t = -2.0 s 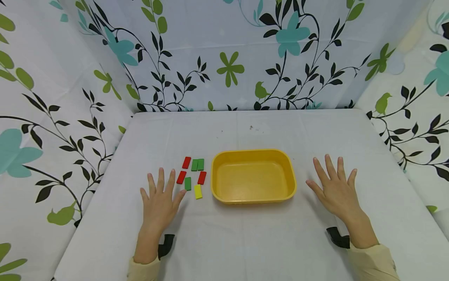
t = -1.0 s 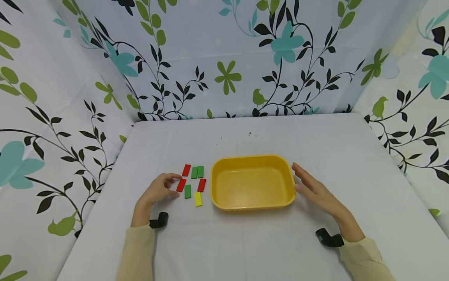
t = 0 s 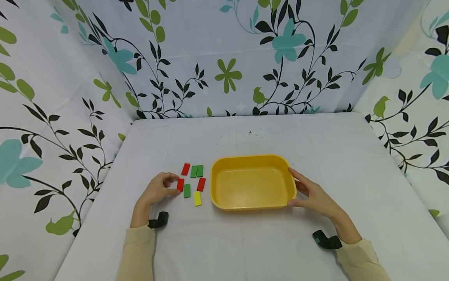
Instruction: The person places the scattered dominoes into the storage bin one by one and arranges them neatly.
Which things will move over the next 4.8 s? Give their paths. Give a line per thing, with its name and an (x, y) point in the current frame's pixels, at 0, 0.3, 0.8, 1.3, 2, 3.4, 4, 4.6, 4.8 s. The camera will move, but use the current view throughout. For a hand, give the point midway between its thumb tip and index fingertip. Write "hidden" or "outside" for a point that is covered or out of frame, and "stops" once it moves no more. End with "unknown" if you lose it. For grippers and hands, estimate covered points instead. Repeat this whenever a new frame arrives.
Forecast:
red domino: (180, 185) (180, 185) (180, 183) (180, 183) (181, 168) (271, 171) (278, 177) (279, 180) (279, 182)
left hand: (176, 185) (176, 185) (176, 184) (176, 184) (178, 170) (267, 171) (272, 177) (273, 181) (274, 181)
right hand: (284, 185) (285, 185) (285, 185) (287, 177) stops

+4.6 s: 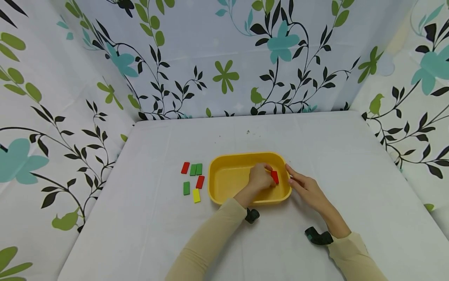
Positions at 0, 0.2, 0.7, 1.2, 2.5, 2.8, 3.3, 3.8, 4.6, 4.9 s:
red domino: (185, 168) (185, 168) (185, 168) (185, 168) (185, 168) (185, 168) (185, 168) (186, 168) (185, 157) (198, 150)
left hand: (270, 178) (270, 178) (270, 179) (271, 178) (180, 161) (182, 166) (182, 168) (183, 168) (182, 158) (194, 150)

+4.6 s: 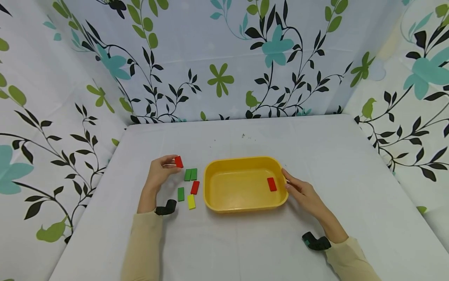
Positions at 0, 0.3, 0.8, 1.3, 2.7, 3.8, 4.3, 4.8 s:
red domino: (179, 162) (193, 154) (236, 160) (262, 169) (266, 183) stops
left hand: (176, 162) (189, 155) (234, 161) (258, 168) (260, 181) (262, 180) (255, 159) (195, 159)

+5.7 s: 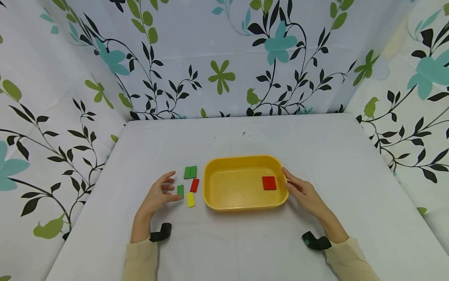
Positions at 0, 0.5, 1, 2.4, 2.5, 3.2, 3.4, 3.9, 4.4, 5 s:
green domino: (180, 191) (180, 191) (181, 192) (205, 166) (219, 164) (260, 174) (262, 178) (260, 182) stops
left hand: (176, 184) (176, 190) (177, 192) (202, 166) (216, 164) (256, 174) (257, 178) stops

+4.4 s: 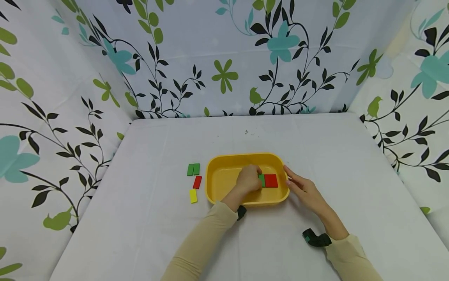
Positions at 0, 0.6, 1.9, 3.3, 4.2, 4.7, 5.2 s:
yellow domino: (194, 196) (194, 196) (194, 196) (194, 196) (193, 195) (192, 195) (185, 175)
left hand: (257, 179) (258, 179) (237, 161) (190, 193) (191, 196) (190, 196) (185, 177)

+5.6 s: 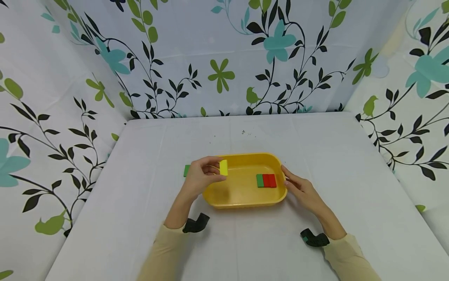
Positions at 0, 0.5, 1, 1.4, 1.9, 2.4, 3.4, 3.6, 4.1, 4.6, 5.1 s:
yellow domino: (224, 168) (251, 169) (253, 176) (254, 179) stops
left hand: (220, 168) (249, 170) (250, 176) (248, 178) (248, 179) (248, 178) (239, 161) (209, 152) (179, 164) (183, 169) (186, 171)

